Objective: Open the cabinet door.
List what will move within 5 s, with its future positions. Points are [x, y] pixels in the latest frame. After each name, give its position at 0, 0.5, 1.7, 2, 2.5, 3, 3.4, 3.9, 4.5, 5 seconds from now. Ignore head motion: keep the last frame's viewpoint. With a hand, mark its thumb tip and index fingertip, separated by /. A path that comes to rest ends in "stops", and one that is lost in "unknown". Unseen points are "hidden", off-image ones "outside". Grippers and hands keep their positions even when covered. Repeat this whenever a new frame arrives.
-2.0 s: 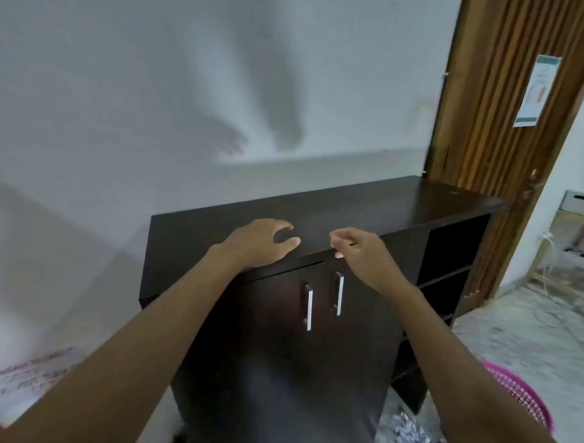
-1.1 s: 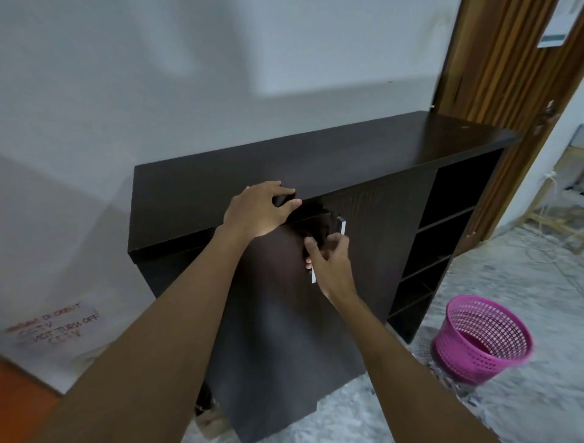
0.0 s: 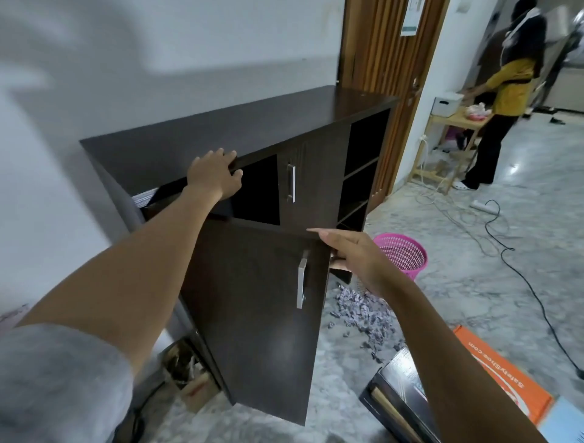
dark wooden cabinet door: [255, 315] [222, 370] [209, 201] stops
dark wooden cabinet door: [315, 196] [315, 196] [323, 208] [322, 209] [339, 207] [341, 212] [367, 220] [377, 215] [382, 215] [353, 232]
left hand: [239, 169]/[232, 151] [216, 185]/[206, 162] [283, 142]/[277, 135] [283, 141]/[277, 135] [284, 141]/[278, 135] [284, 142]/[279, 137] [294, 139]/[290, 134] [314, 133]/[311, 127] [318, 135]/[312, 128] [416, 211]/[409, 206]
right hand: [320, 234]/[305, 235] [220, 295]/[210, 265] [295, 164]/[295, 162] [290, 163]/[290, 165] [330, 154]/[331, 159] [332, 162]/[345, 147] [403, 166]/[397, 153] [404, 166]/[431, 143] [424, 168]/[441, 149] [473, 261]/[482, 254]

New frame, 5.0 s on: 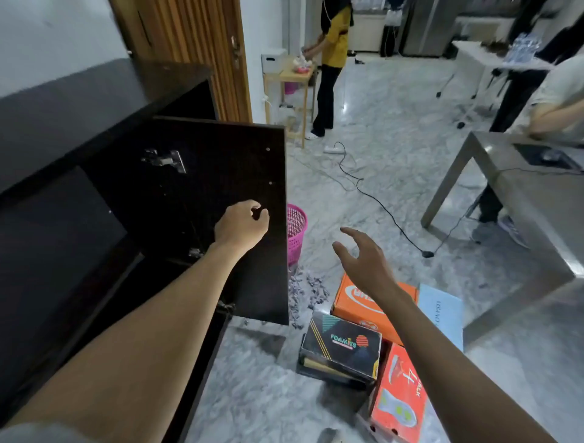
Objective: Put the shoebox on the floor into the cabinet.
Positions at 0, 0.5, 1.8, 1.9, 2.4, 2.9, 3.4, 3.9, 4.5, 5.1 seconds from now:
black Foamies shoebox: [341, 345] [341, 345] [330, 364] [324, 364] [269, 365] [223, 383] [190, 399] [181, 402] [166, 400] [161, 403]
left hand: [266, 207]/[259, 201] [327, 314]/[325, 312] [303, 349]/[298, 348] [296, 349]/[292, 348] [237, 364]/[222, 365] [191, 395]/[188, 400] [170, 417]/[158, 430] [173, 419]/[149, 431] [176, 418]/[153, 407] [169, 413]/[146, 405]
right hand: [335, 242]/[340, 228] [370, 327]/[374, 316] [347, 372]/[368, 361] [342, 370]/[362, 357] [286, 355]/[299, 334] [238, 361]/[243, 339] [202, 375]/[203, 353] [200, 374]/[207, 351] [178, 392]/[177, 370] [174, 389]/[170, 376]

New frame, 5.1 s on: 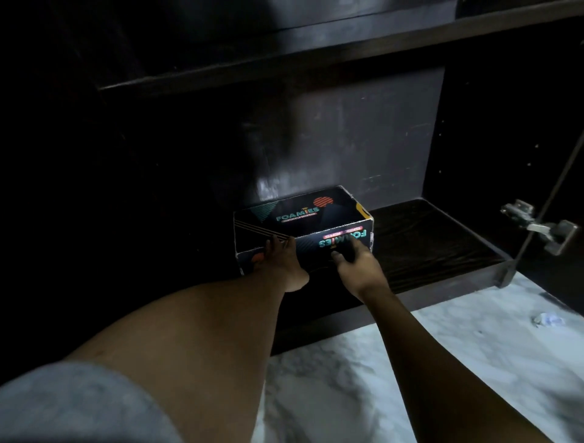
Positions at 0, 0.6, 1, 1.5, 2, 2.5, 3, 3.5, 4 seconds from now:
black Foamies shoebox: [303, 228] [328, 258] stops
tan shoebox with diamond logo: hidden hidden hidden hidden hidden hidden [439, 231] [314, 212] [312, 201]
left hand: [300, 273]/[290, 233] [513, 291]/[490, 277] outside unknown
right hand: [333, 252]/[344, 236] [581, 293]/[580, 273] unknown

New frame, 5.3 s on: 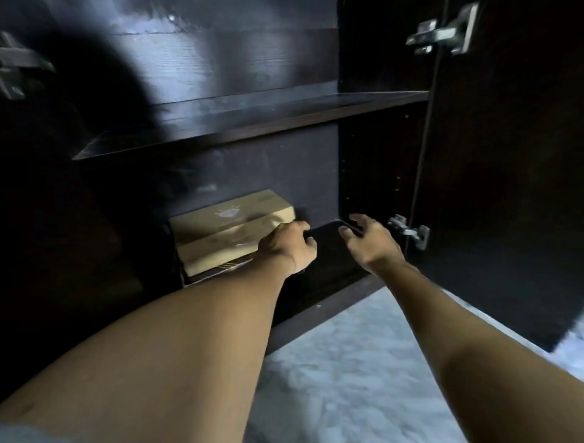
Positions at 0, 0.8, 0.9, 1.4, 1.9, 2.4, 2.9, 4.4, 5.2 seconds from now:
dark Onitsuka Tiger shoebox: hidden hidden hidden outside outside outside [372, 181] [230, 188] [222, 193]
left hand: [311, 236]/[309, 225] outside outside outside/[577, 416] outside/[546, 426] [497, 314]/[459, 276] [321, 175]/[281, 180] [241, 224]/[211, 184] [275, 203]/[258, 187]
right hand: [340, 226]/[351, 216] outside outside outside outside outside [424, 202]/[489, 171] [261, 207]/[281, 179] [309, 205]/[317, 187]

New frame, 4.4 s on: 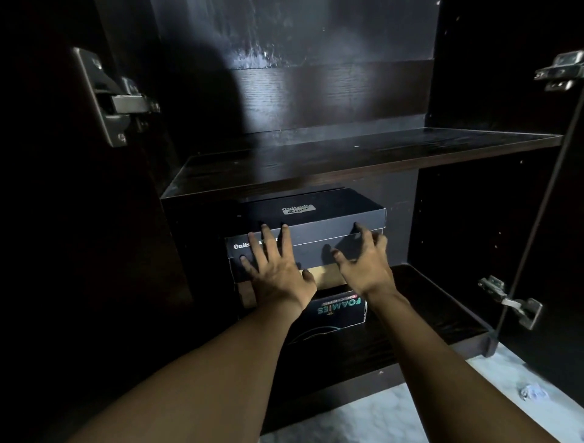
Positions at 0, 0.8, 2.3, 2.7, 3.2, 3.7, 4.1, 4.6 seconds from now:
dark Onitsuka Tiger shoebox: [303, 230] [291, 230] stops
red GoWalk shoebox: hidden hidden hidden hidden hidden hidden outside [503, 314]
left hand: [306, 267]/[282, 220] [350, 252]/[331, 230] unknown
right hand: [331, 251]/[356, 221] [391, 260]/[400, 238] unknown

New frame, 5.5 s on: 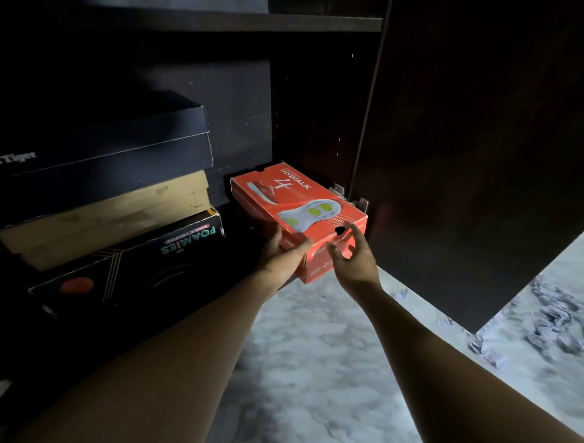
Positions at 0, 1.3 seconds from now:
red GoWalk shoebox: [297, 212] [284, 196]
left hand: [311, 237]/[290, 224] [339, 240]/[319, 229]
right hand: [328, 244]/[348, 224] [386, 248]/[398, 235]

